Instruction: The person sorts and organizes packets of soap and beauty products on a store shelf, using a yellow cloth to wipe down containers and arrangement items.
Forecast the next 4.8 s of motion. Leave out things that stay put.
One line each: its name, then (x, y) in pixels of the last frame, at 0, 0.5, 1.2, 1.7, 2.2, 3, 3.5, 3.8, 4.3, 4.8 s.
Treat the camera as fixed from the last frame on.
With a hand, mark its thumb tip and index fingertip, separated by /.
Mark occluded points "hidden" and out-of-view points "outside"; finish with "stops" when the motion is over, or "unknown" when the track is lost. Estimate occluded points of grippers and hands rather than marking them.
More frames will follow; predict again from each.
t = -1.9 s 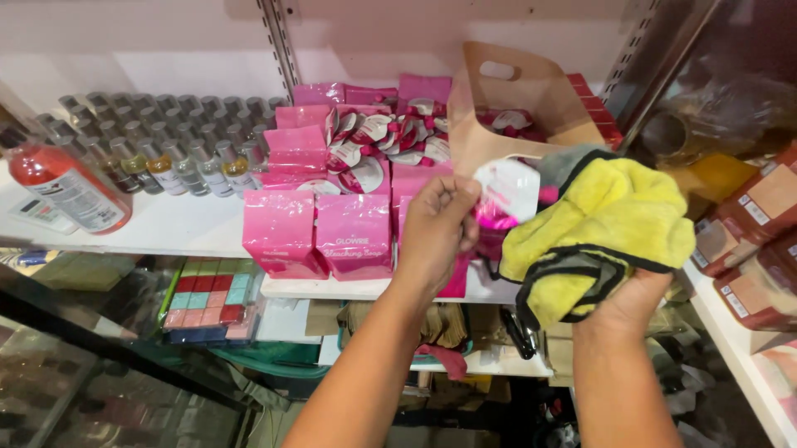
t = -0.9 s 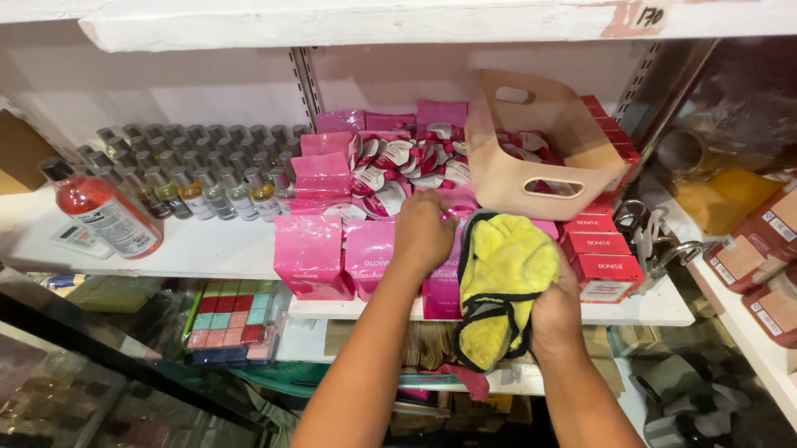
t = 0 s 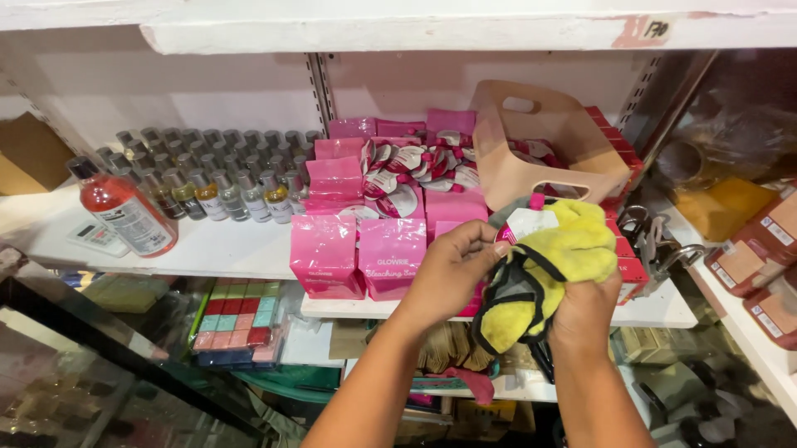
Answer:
yellow cloth with grey trim: (548, 268) (596, 273) (603, 259) (558, 254) (433, 261) (425, 259) (497, 269) (556, 283) (659, 278) (622, 285)
pink and white spout sachet: (527, 224) (538, 250) (571, 162) hidden hidden hidden hidden hidden hidden hidden
pink and white spout sachet: (359, 213) (359, 213) (359, 213) (359, 213) (360, 201) (361, 178) (477, 223) (525, 250) (587, 257) (589, 164)
left hand: (503, 249)/(504, 248) (518, 253)/(512, 264) (560, 174)/(555, 181) (509, 189)/(502, 179) (361, 218)/(358, 202) (349, 183)/(345, 177) (461, 246)/(460, 241) (514, 265)/(517, 260) (576, 267)/(573, 276) (592, 182)/(580, 152)
right hand: (559, 245)/(568, 220) (666, 244)/(606, 212) (623, 242)/(642, 214) (569, 239)/(583, 203) (433, 247)/(446, 206) (434, 253)/(460, 220) (510, 238)/(525, 213) (558, 267)/(582, 219) (684, 254)/(689, 232) (648, 260)/(649, 234)

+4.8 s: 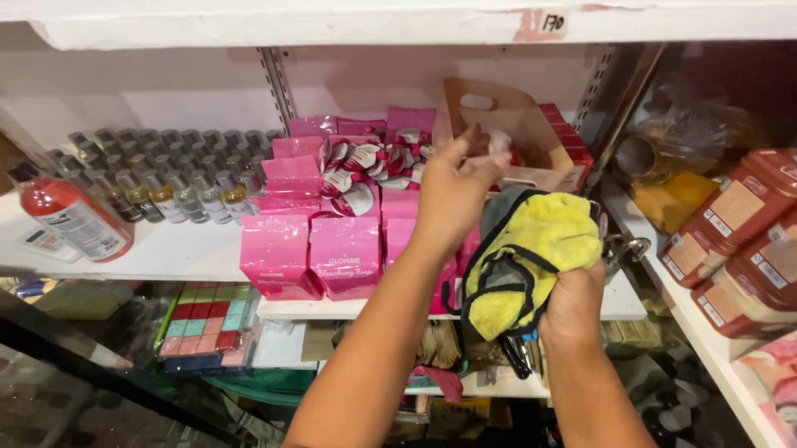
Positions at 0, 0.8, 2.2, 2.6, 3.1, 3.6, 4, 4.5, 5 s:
yellow cloth with grey trim: (529, 259) (388, 265) (392, 266) (443, 251) (515, 242) (552, 235) (478, 246) (418, 251) (418, 254)
pink and white spout sachet: hidden hidden (346, 196) (433, 211) (484, 219) hidden hidden hidden hidden
pink and white spout sachet: (356, 200) (356, 200) (356, 200) (356, 200) (356, 200) (356, 200) (356, 200) (356, 200) (377, 191)
left hand: (498, 161)/(491, 133) (293, 229)/(300, 207) (336, 204)/(321, 202) (418, 231)/(416, 210) (476, 237)/(481, 215) (516, 166)/(491, 121) (431, 191)/(424, 193) (370, 218)/(350, 192) (366, 212)/(358, 193)
right hand: (550, 233)/(554, 209) (391, 253)/(403, 218) (408, 247)/(421, 217) (436, 237)/(466, 203) (519, 220)/(536, 189) (579, 214)/(582, 190) (493, 231)/(502, 198) (418, 248)/(428, 197) (421, 250)/(430, 199)

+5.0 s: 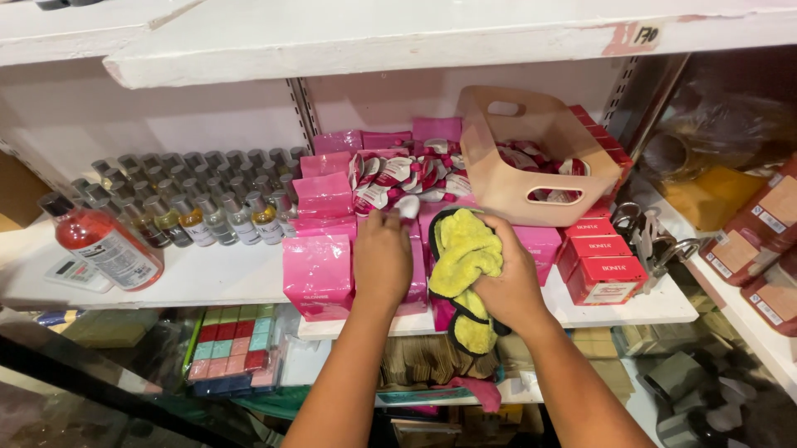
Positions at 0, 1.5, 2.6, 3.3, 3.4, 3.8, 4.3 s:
yellow cloth with grey trim: (464, 274) (572, 262) (596, 266) (450, 262) (445, 262) (442, 264) (480, 256)
pink and white spout sachet: (406, 208) (492, 235) hidden hidden hidden hidden hidden
pink and white spout sachet: hidden hidden hidden hidden hidden (396, 178) (381, 217)
left hand: (404, 232)/(395, 213) (482, 228)/(484, 233) (566, 163)/(541, 134) (409, 217)/(394, 202) (398, 219)/(377, 193) (384, 217)/(376, 206) (455, 242)/(458, 231)
right hand: (466, 269)/(474, 218) (584, 232)/(591, 201) (605, 241)/(607, 219) (443, 258)/(458, 207) (440, 259)/(449, 207) (437, 253)/(450, 212) (470, 254)/(506, 201)

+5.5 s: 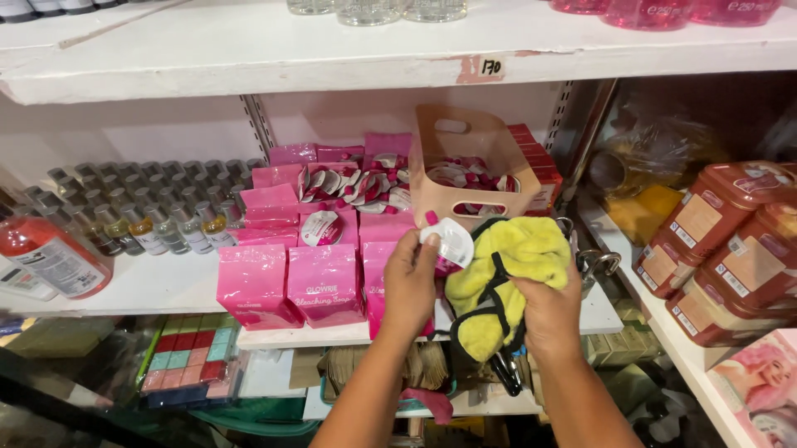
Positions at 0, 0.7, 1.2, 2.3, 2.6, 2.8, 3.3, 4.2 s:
yellow cloth with grey trim: (508, 276) (509, 274) (472, 275) (373, 284) (411, 265) (420, 273) (427, 280) (479, 264)
pink and white spout sachet: (321, 229) (321, 229) (321, 229) (326, 212) (423, 228) (411, 247) (411, 270) (449, 170)
pink and white spout sachet: (447, 244) (461, 176) hidden hidden hidden hidden hidden hidden
left hand: (437, 240)/(444, 236) (459, 194)/(459, 181) (433, 229)/(428, 198) (321, 225)/(313, 212) (376, 263)/(383, 245) (382, 269)/(393, 254) (389, 259)/(393, 261) (434, 196)/(432, 183)
right hand: (512, 269)/(527, 229) (517, 256)/(536, 224) (473, 263)/(486, 228) (366, 283)/(388, 234) (385, 268)/(447, 214) (414, 264)/(446, 216) (418, 269)/(432, 230) (485, 252)/(495, 219)

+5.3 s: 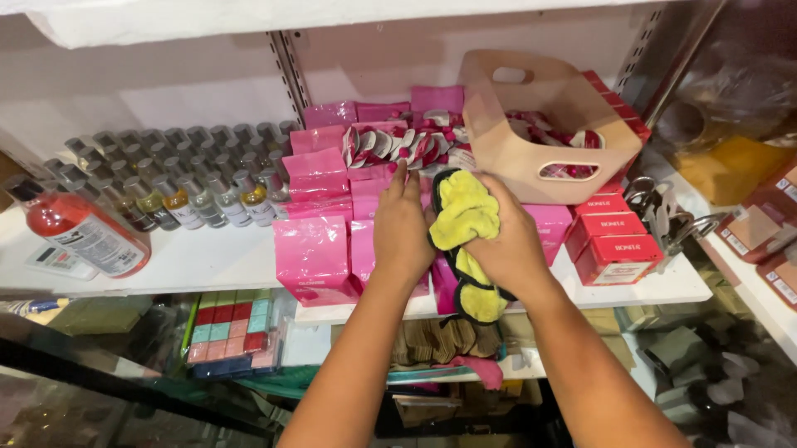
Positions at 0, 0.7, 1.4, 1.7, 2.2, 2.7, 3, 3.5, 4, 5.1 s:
yellow cloth with grey trim: (466, 236) (457, 237) (498, 225) (478, 254) (516, 241) (532, 259) (564, 237) (583, 227) (480, 234) (442, 235)
pink and white spout sachet: hidden hidden (417, 166) (465, 222) (476, 220) (502, 210) (523, 204) (539, 118) hidden hidden
left hand: (428, 210)/(414, 171) (423, 209)/(418, 169) (417, 205)/(407, 171) (450, 232)/(449, 223) (464, 237)/(463, 217) (485, 228)/(482, 208) (512, 226)/(505, 216) (541, 148)/(518, 107) (428, 206)/(413, 167) (419, 190)/(413, 155)
right hand: (458, 229)/(474, 174) (451, 237)/(466, 182) (499, 220)/(519, 193) (463, 249)/(486, 201) (529, 214)/(533, 192) (538, 229)/(539, 201) (575, 208)/(580, 178) (607, 202)/(612, 175) (473, 228)/(494, 182) (448, 244)/(452, 189)

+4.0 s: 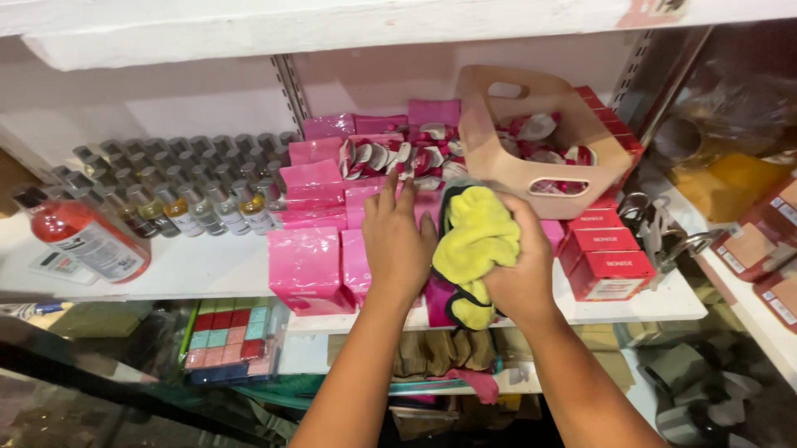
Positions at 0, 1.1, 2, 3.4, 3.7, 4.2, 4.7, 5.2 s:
yellow cloth with grey trim: (473, 249) (437, 248) (502, 268) (539, 245) (478, 240) (450, 245) (446, 245) (508, 233)
left hand: (425, 219)/(410, 179) (417, 201)/(413, 166) (483, 234)/(465, 220) (483, 184)/(478, 160) (433, 205)/(424, 167) (418, 221)/(422, 183) (421, 209)/(414, 175) (412, 200)/(408, 177)
right hand: (466, 243)/(488, 197) (443, 257)/(448, 202) (496, 260)/(514, 214) (552, 224)/(565, 194) (476, 237)/(490, 185) (458, 243)/(450, 188) (455, 248)/(448, 192) (514, 226)/(549, 200)

